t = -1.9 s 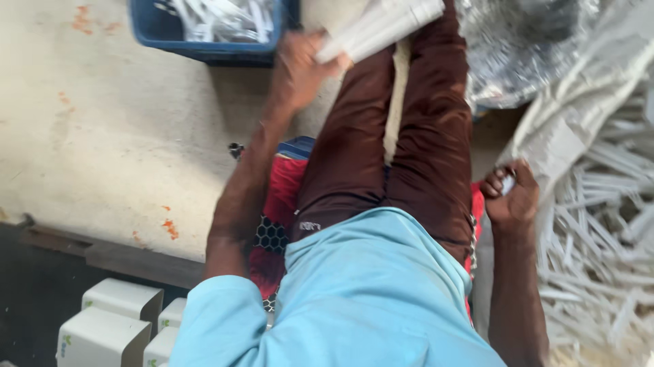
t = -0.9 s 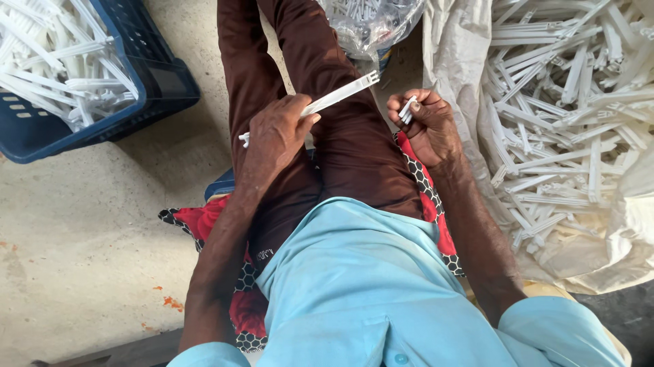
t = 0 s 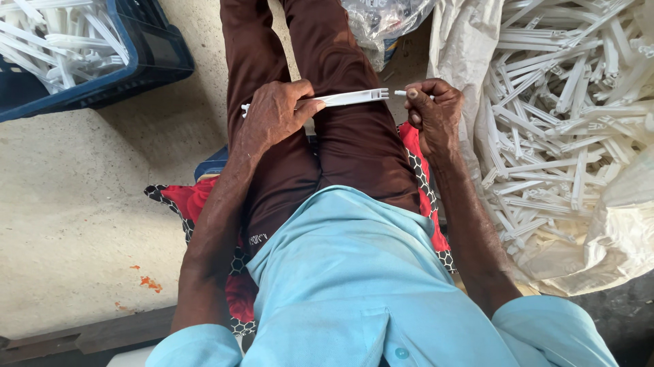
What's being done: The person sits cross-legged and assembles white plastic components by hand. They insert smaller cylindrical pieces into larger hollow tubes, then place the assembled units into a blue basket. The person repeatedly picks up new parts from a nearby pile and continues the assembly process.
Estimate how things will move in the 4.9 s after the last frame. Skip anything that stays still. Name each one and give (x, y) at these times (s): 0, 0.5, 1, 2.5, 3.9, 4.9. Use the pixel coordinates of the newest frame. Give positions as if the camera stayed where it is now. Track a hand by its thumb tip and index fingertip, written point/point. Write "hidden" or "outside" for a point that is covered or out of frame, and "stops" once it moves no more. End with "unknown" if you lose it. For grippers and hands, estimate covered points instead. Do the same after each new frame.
right hand: (412, 90)/(413, 89) (412, 91)/(414, 85) (402, 90)/(407, 84) (390, 82)/(393, 102) (394, 84)/(393, 104) (393, 84)/(396, 111)

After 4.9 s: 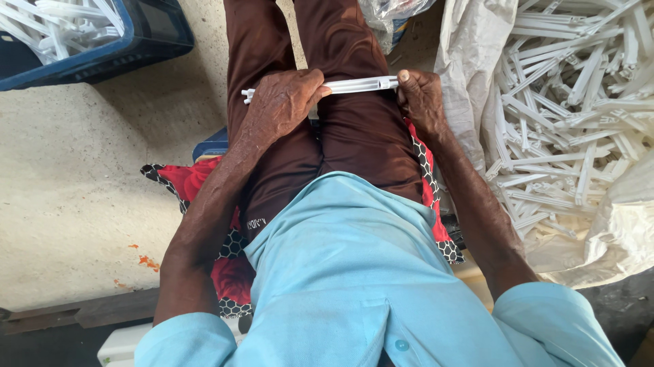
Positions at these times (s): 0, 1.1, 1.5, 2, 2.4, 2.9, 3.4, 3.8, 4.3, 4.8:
right hand: (404, 70)/(405, 99) (408, 69)/(406, 95) (404, 71)/(404, 96) (405, 72)/(408, 90) (402, 74)/(407, 83) (402, 74)/(408, 85) (407, 73)/(409, 80) (405, 62)/(411, 84) (400, 63)/(406, 89) (412, 65)/(409, 81)

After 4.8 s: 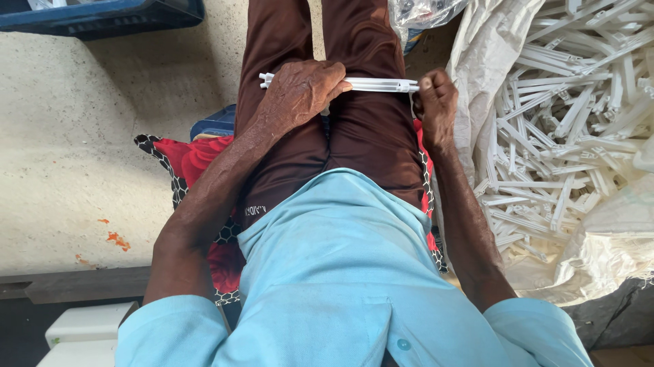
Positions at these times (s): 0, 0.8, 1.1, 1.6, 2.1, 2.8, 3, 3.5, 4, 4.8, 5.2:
long white plastic tube: (337, 84) (302, 53) hidden hidden hidden hidden hidden hidden hidden hidden hidden
long white plastic tube: hidden hidden hidden hidden hidden (578, 126) (600, 107) (402, 63) (316, 45) (351, 84) (348, 89)
long white plastic tube: hidden hidden hidden hidden hidden outside outside outside (345, 44) (348, 65) (348, 71)
small white plastic pins: hidden (444, 115) hidden hidden hidden hidden hidden hidden hidden (456, 81) (452, 91)
left hand: (351, 87)/(329, 84) (303, 60)/(287, 59) outside (336, 39)/outside (326, 36)/outside (345, 22)/outside (412, 28)/outside (398, 83)/(387, 69) (348, 73)/(335, 42) (357, 88)/(353, 79) (362, 92)/(352, 87)
right hand: (429, 75)/(422, 91) (454, 89)/(447, 97) (517, 103)/(504, 116) (526, 139)/(528, 140) (498, 119)/(514, 107) (599, 138)/(598, 143) (628, 134)/(624, 135) (462, 81)/(451, 74) (317, 124)/(314, 126) (473, 62)/(465, 65) (470, 72)/(454, 82)

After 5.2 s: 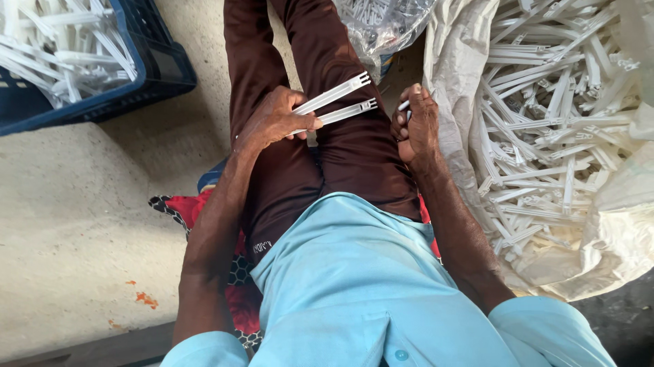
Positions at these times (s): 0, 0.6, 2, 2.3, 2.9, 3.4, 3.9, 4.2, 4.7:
small white plastic pins: (405, 106) (380, 105) hidden hidden hidden hidden hidden hidden hidden
left hand: (321, 124)/(313, 121) (319, 127)/(306, 122) (322, 130)/(308, 122) (322, 131)/(308, 121) (323, 131)/(306, 126) (323, 131)/(305, 127) (323, 132)/(301, 127) stops
right hand: (415, 86)/(405, 97) (382, 102)/(384, 99) (381, 97)/(386, 106) (382, 95)/(385, 112) (382, 96)/(389, 117) (381, 96)/(387, 113) (383, 102)/(385, 112) (383, 98)/(389, 117) (382, 103)/(386, 109)

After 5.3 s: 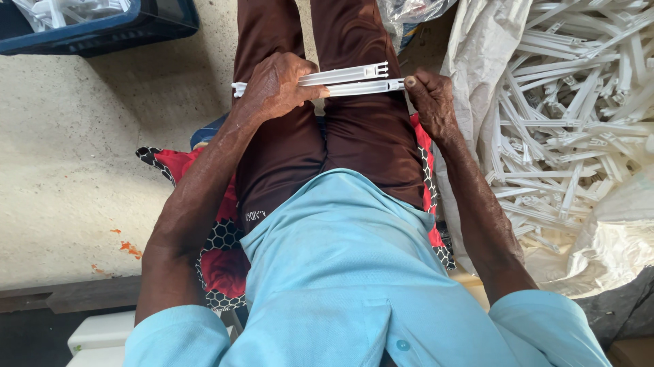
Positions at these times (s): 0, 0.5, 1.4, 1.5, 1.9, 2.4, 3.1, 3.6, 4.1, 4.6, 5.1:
right hand: (406, 75)/(413, 97) (407, 76)/(411, 95) (413, 73)/(410, 86) (410, 75)/(411, 87) (417, 73)/(411, 89) (414, 74)/(410, 88) (409, 70)/(413, 90) (407, 69)/(414, 89) (405, 66)/(411, 87) (408, 75)/(413, 81) (404, 58)/(407, 90)

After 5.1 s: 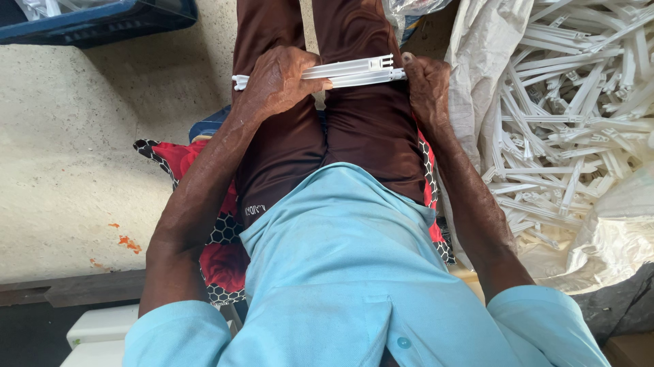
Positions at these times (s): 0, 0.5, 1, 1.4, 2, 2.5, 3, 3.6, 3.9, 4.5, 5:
long white plastic tube: (314, 72) (316, 74) (318, 78) (320, 81) (322, 71) (325, 60) (324, 72) stops
small white plastic pins: hidden hidden hidden hidden (433, 92) (447, 52) (425, 56) (405, 67) stops
left hand: (331, 89)/(309, 83) (331, 86)/(308, 82) (334, 88)/(315, 80) (330, 92)/(317, 67) outside (338, 62)/(323, 53) (343, 68)/(326, 77) (346, 69)/(321, 79) (346, 70)/(323, 77) stops
right hand: (407, 54)/(409, 86) (416, 53)/(414, 83) (409, 51)/(416, 81) (409, 57)/(415, 86) (429, 93)/(436, 75) (463, 53)/(463, 48) (439, 53)/(440, 53) (410, 67)/(412, 60) (408, 65)/(411, 62) (418, 53)/(410, 75) (417, 55)/(408, 80)

